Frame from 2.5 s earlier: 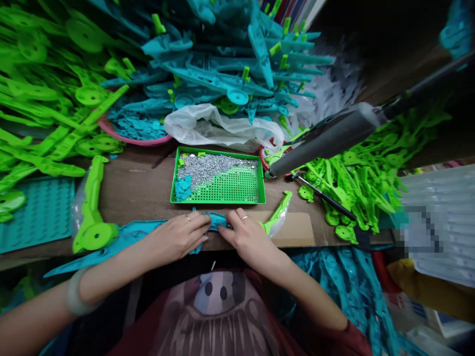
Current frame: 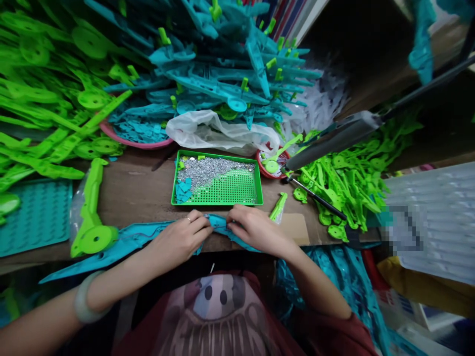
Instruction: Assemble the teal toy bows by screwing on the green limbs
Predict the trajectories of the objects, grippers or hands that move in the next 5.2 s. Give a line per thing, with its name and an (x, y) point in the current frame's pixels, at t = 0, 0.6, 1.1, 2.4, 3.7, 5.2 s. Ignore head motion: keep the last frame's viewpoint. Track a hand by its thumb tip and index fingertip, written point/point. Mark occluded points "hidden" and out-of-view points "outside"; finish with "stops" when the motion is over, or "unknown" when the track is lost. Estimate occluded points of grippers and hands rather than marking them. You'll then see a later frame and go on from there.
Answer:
left hand: (207, 236)/(214, 233) (210, 238)/(209, 236) (210, 238)/(208, 239) (214, 219)/(213, 223) (214, 234)/(214, 231) (212, 235)/(209, 240)
right hand: (231, 223)/(230, 227) (218, 225)/(221, 228) (221, 223)/(223, 226) (227, 222)/(221, 224) (223, 241)/(221, 238) (230, 245)/(224, 237)

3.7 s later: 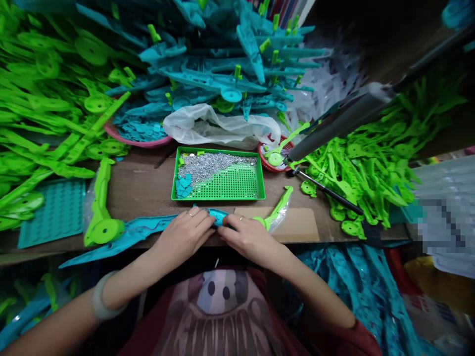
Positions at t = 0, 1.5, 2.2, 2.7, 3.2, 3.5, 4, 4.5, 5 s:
left hand: (213, 228)/(213, 226) (211, 229)/(209, 235) (216, 227)/(213, 230) (216, 229)/(216, 231) (217, 228)/(213, 233) (216, 228)/(216, 230) (216, 227)/(220, 228) (214, 227)/(217, 229) (216, 229)/(213, 233)
right hand: (222, 235)/(221, 233) (228, 240)/(222, 232) (225, 223)/(223, 227) (228, 223)/(225, 220) (225, 232)/(230, 234) (232, 238)/(231, 235) (237, 238)/(229, 235) (227, 218)/(230, 222) (221, 217)/(225, 218)

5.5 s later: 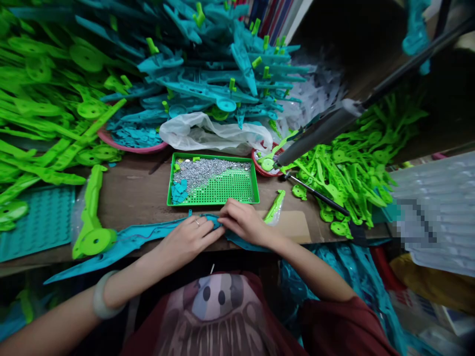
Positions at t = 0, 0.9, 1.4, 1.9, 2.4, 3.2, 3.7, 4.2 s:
left hand: (211, 235)/(221, 230) (210, 231)/(209, 234) (209, 234)/(213, 234) (208, 232)/(217, 228) (209, 230)/(220, 227) (211, 230)/(219, 227) (210, 230)/(217, 228) (210, 237)/(214, 232)
right hand: (220, 220)/(223, 222) (215, 231)/(219, 232) (213, 223)/(214, 223) (233, 228)/(230, 224) (243, 238)/(237, 231) (240, 242)/(236, 233) (237, 243)/(236, 246) (240, 242)/(232, 240)

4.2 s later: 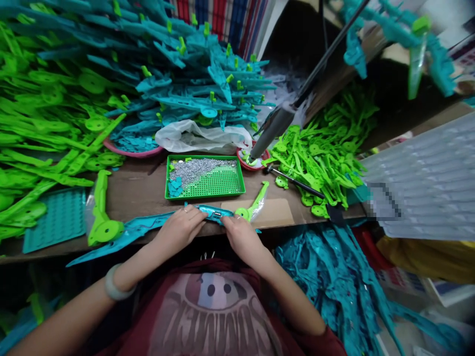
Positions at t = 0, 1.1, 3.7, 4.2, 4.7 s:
teal bow half-shell with exposed interior: (166, 219) (174, 222) (180, 217) stops
smooth teal bow cover shell: hidden hidden hidden (100, 181) (141, 196)
right hand: (230, 225)/(223, 225) (222, 232)/(221, 221) (270, 235)/(270, 229) (178, 186)/(144, 163) (179, 203)/(168, 182)

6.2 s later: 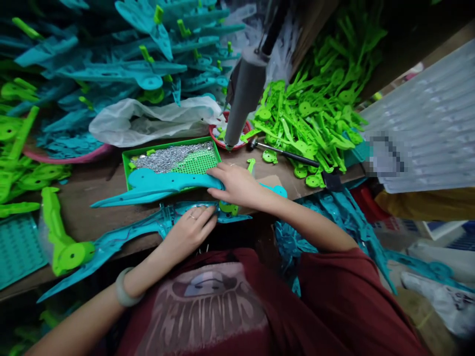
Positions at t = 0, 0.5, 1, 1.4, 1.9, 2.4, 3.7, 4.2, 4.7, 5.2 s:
smooth teal bow cover shell: (193, 181) (169, 214) (136, 229) (138, 235) (137, 229) (151, 220) (152, 223) (151, 228) stops
gray electric screwdriver: (245, 97) (245, 97) (245, 97) (245, 97) (245, 97) (203, 84) (226, 105) (143, 180) (170, 130) (179, 148)
left hand: (210, 224)/(218, 221) (201, 259)/(210, 249) (98, 292)/(81, 291) (88, 305)/(43, 323) (181, 233)/(179, 214) (180, 231)/(186, 214) (175, 235)/(187, 222) (178, 240)/(189, 230) (178, 236)/(188, 224) (177, 232)/(184, 221)
right hand: (211, 189)/(210, 177) (190, 214)/(184, 196) (145, 233)/(143, 214) (144, 240)/(141, 211) (233, 189)/(234, 181) (185, 128)/(180, 105) (193, 117)/(196, 108) (127, 207)/(126, 189) (144, 167)/(146, 146) (149, 171)/(154, 154)

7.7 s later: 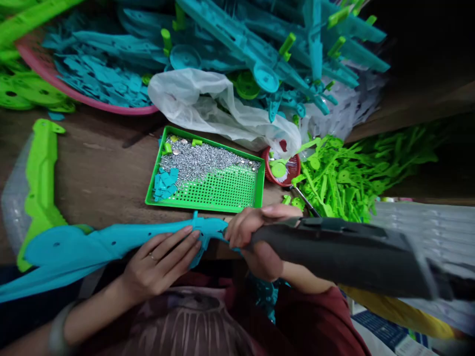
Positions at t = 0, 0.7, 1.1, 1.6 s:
gray electric screwdriver: (338, 253) (324, 259) (322, 265) (309, 224)
left hand: (188, 257)/(201, 246) (187, 257)/(201, 247) (186, 257)/(202, 246) (200, 258)/(201, 243)
right hand: (260, 248)/(274, 211) (251, 251)/(269, 227) (252, 253)/(271, 227) (255, 228)/(266, 208)

